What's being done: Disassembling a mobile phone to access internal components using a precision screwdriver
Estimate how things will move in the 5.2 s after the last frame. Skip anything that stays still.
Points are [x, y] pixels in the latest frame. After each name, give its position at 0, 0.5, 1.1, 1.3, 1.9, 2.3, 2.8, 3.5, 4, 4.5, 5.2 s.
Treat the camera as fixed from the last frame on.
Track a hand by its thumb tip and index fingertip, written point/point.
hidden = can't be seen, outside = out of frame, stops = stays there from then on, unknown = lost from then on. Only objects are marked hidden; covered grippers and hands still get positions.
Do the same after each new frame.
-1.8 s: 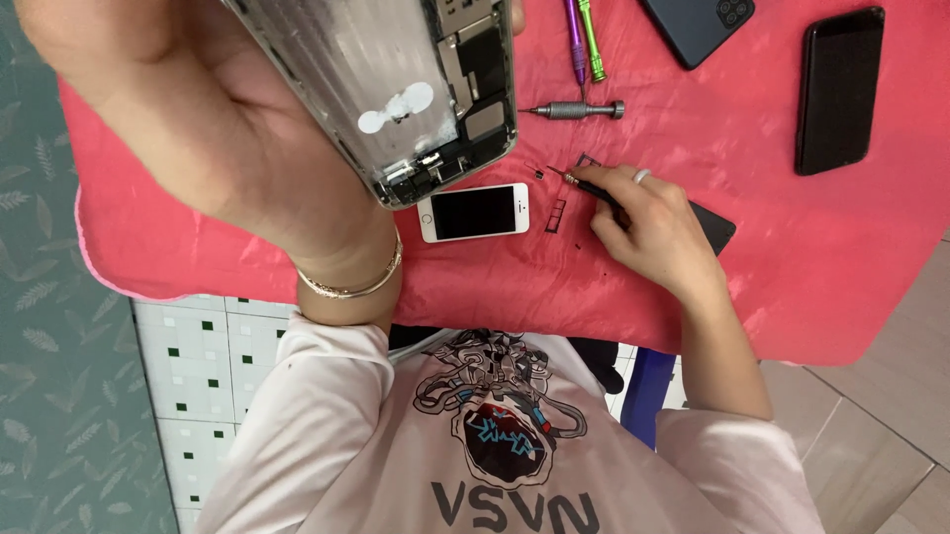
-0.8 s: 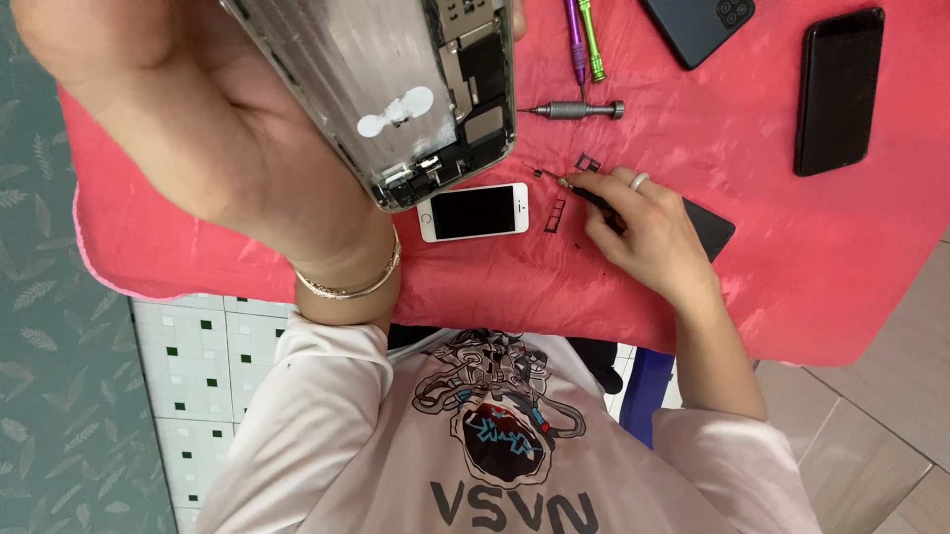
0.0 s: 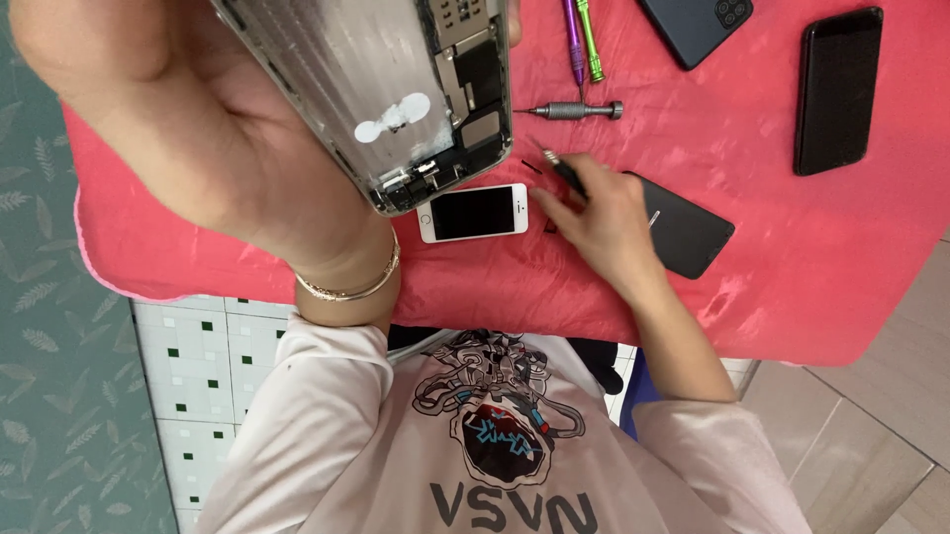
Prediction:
opened silver phone chassis: [395, 89] [412, 81] [690, 315] [674, 342] [642, 324] [572, 275] [521, 247] [508, 236] [495, 240] [488, 241] [478, 241]
black-handled precision screwdriver: [566, 174] [599, 233] [670, 417] [678, 426] [700, 422] [713, 320] [675, 151] [595, 178] hidden hidden hidden
small black phone bracket: [531, 168] [576, 224] [661, 333] [668, 344] [673, 326] [656, 211] [645, 134] [641, 142] stops
left hand: [177, 41]/[79, 47] [221, 19]/[120, 19] [767, 347]/[772, 347] [736, 370]/[743, 371] [704, 380]/[700, 336] [644, 311]/[651, 290] [605, 280]/[613, 242] [597, 292]/[599, 228] [584, 298]/[587, 242] [580, 304]/[571, 248] [575, 301]/[556, 251]
right hand: [537, 191]/[551, 165] [601, 202]/[586, 193] [695, 319]/[695, 344] [708, 328]/[699, 358] [697, 323]/[716, 337] [691, 248]/[711, 242] [664, 148]/[671, 141] [600, 188]/[594, 168] [584, 201]/[570, 182] [571, 206]/[550, 175] [587, 210]/[552, 177]

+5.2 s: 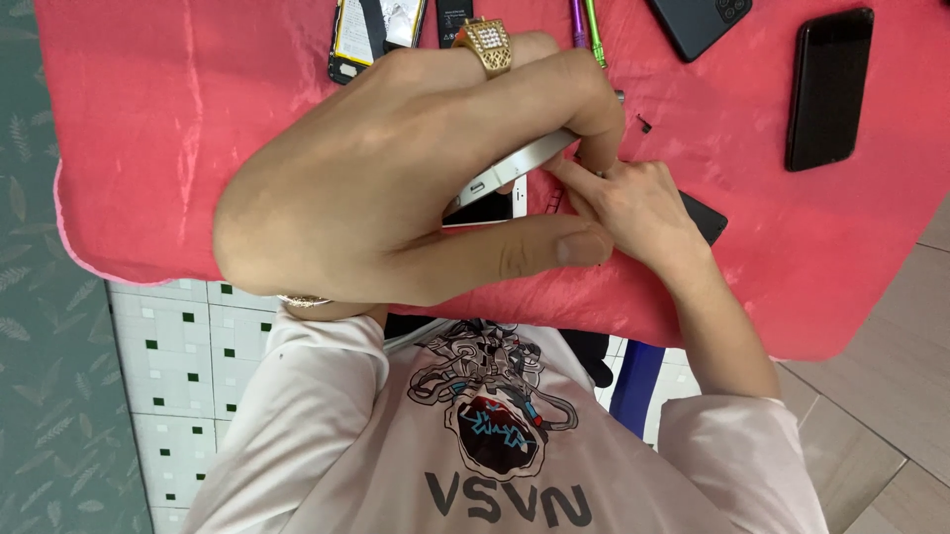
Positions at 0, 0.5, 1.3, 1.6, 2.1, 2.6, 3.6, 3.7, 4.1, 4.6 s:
opened silver phone chassis: hidden hidden hidden hidden hidden hidden [475, 230] [477, 227] [483, 225] [536, 200]
black-handled precision screwdriver: hidden hidden hidden hidden hidden hidden [540, 165] [544, 163] [583, 150] [607, 163]
left hand: [613, 228]/[594, 176] [606, 223]/[584, 179] [603, 225]/[585, 180] [602, 229]/[576, 182] [598, 232]/[578, 179] [599, 226]/[579, 173] [470, 149]/[484, 139] [471, 151]/[482, 140] [449, 160]/[452, 142] [574, 194]/[589, 187]
right hand: [589, 190]/[555, 156] [574, 178]/[566, 164] [575, 181]/[554, 159] [574, 180]/[557, 162] [585, 189]/[553, 155] [574, 197]/[554, 147] [540, 173]/[545, 159] [543, 172]/[545, 158] [556, 165]/[562, 149] [579, 179]/[573, 177]

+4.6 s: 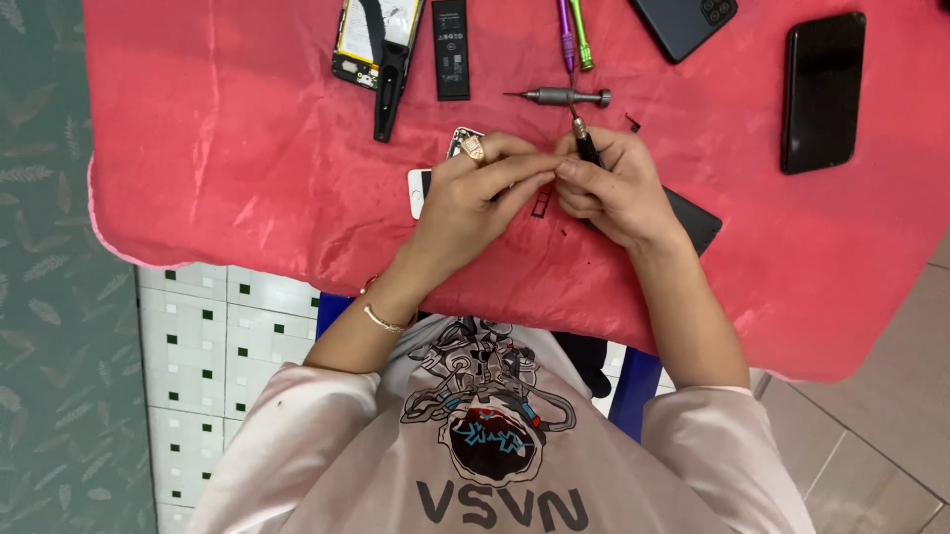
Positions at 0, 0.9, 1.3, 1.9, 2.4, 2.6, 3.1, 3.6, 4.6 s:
opened silver phone chassis: [463, 141] [463, 141] [463, 141] [463, 141] [463, 141] [463, 141] [463, 141] [472, 184] [541, 167]
black-handled precision screwdriver: [586, 148] [595, 181] [592, 252] [585, 255] [569, 244] [564, 247] [587, 238] [608, 230] [773, 172]
left hand: [547, 171]/[559, 163] [513, 179]/[518, 176] [501, 213]/[506, 209] [511, 218]/[517, 216] [516, 218]/[518, 215] [517, 224]/[518, 222] [529, 207]/[532, 200] [498, 151]/[484, 128] [569, 176]/[577, 138]
right hand: [559, 163]/[554, 162] [583, 194]/[539, 175] [552, 251]/[551, 225] [557, 250]/[549, 230] [574, 240]/[559, 232] [562, 240]/[551, 231] [559, 231]/[532, 210] [569, 198]/[551, 170] [750, 151]/[726, 108]

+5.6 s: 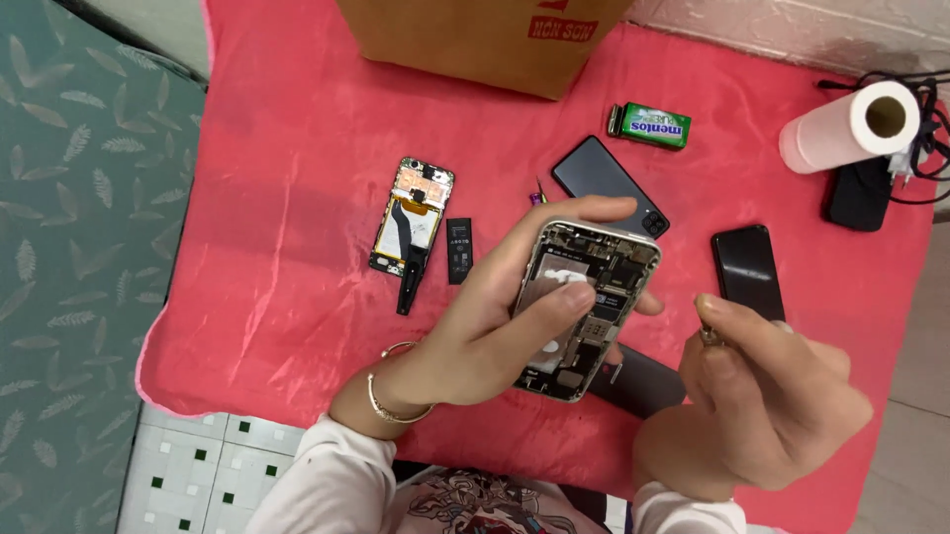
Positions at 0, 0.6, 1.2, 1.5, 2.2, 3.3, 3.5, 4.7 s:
opened silver phone chassis: [580, 309] [582, 327] [603, 304] [607, 309] [610, 305] [610, 289] stops
black-handled precision screwdriver: [712, 338] [688, 347] [659, 337] [655, 340] [651, 343] [679, 347] [677, 343] [670, 326]
left hand: [589, 287]/[627, 216] [589, 321]/[627, 260] [609, 318]/[639, 266] [610, 322]/[640, 273] [608, 323]/[626, 264] [615, 306]/[619, 253] [613, 306]/[615, 253] [612, 304]/[604, 250]
right hand: [720, 343]/[715, 301] [691, 351]/[692, 312] [664, 336]/[657, 307] [658, 330]/[649, 310] [666, 315]/[641, 300] [656, 319]/[680, 325] [659, 314]/[672, 311] [659, 308]/[659, 308]

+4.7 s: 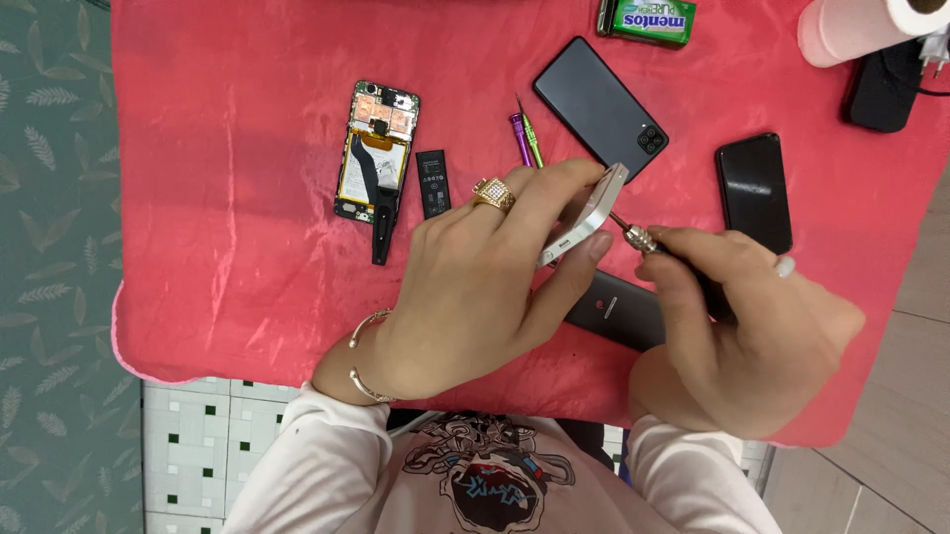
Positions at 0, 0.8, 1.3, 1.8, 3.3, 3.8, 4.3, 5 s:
opened silver phone chassis: [588, 218] [587, 220] [581, 219] [580, 218] [576, 217] [580, 217] [579, 256] [567, 270]
black-handled precision screwdriver: [671, 258] [672, 268] [667, 262] [669, 265] [666, 265] [722, 259] [743, 252] [741, 255]
left hand: [601, 237]/[590, 169] [600, 237]/[590, 175] [590, 235]/[585, 174] [588, 238]/[585, 172] [580, 234]/[580, 174] [544, 127]/[641, 68] [529, 139]/[654, 108] [435, 175]/[580, 115]
right hand: [659, 237]/[659, 237] [631, 244]/[669, 241] [649, 238]/[656, 230] [632, 237]/[670, 243] [627, 239]/[640, 232] [688, 233]/[713, 221] [709, 236]/[739, 217] [712, 232]/[744, 217]

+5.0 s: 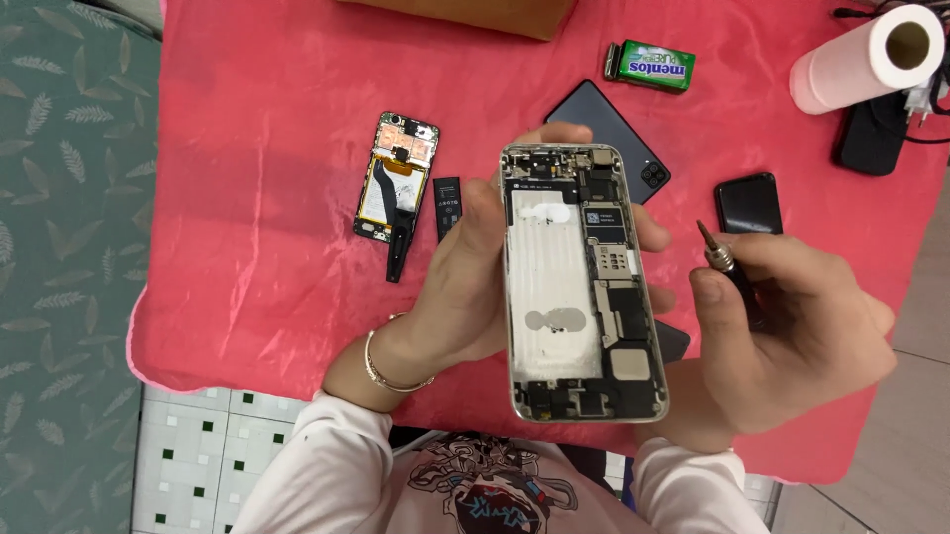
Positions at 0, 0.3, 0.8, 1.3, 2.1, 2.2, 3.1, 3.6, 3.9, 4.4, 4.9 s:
opened silver phone chassis: [582, 282] [583, 284] [562, 253] [639, 290] [620, 262] [619, 262] [622, 266] [623, 267] [636, 258] [659, 231] [653, 226]
black-handled precision screwdriver: [736, 279] [735, 278] [750, 277] [757, 306] [718, 291] [718, 291] [718, 295] [720, 298] [723, 297] [713, 287] [712, 288]
left hand: [474, 196]/[594, 151] [477, 197]/[589, 150] [488, 179]/[616, 132] [626, 276]/[690, 194] [599, 227]/[680, 176] [599, 227]/[680, 176] [606, 215]/[685, 179] [611, 219]/[687, 182] [618, 231]/[684, 181] [646, 266]/[694, 184] [644, 256]/[690, 182]
right hand: [709, 257]/[738, 245] [704, 256]/[735, 245] [702, 260]/[761, 238] [680, 264]/[725, 252] [680, 265]/[704, 248] [680, 265]/[700, 247] [687, 260]/[708, 252] [689, 268]/[709, 255] [695, 268]/[712, 250] [706, 270]/[698, 250] [671, 254]/[695, 242]

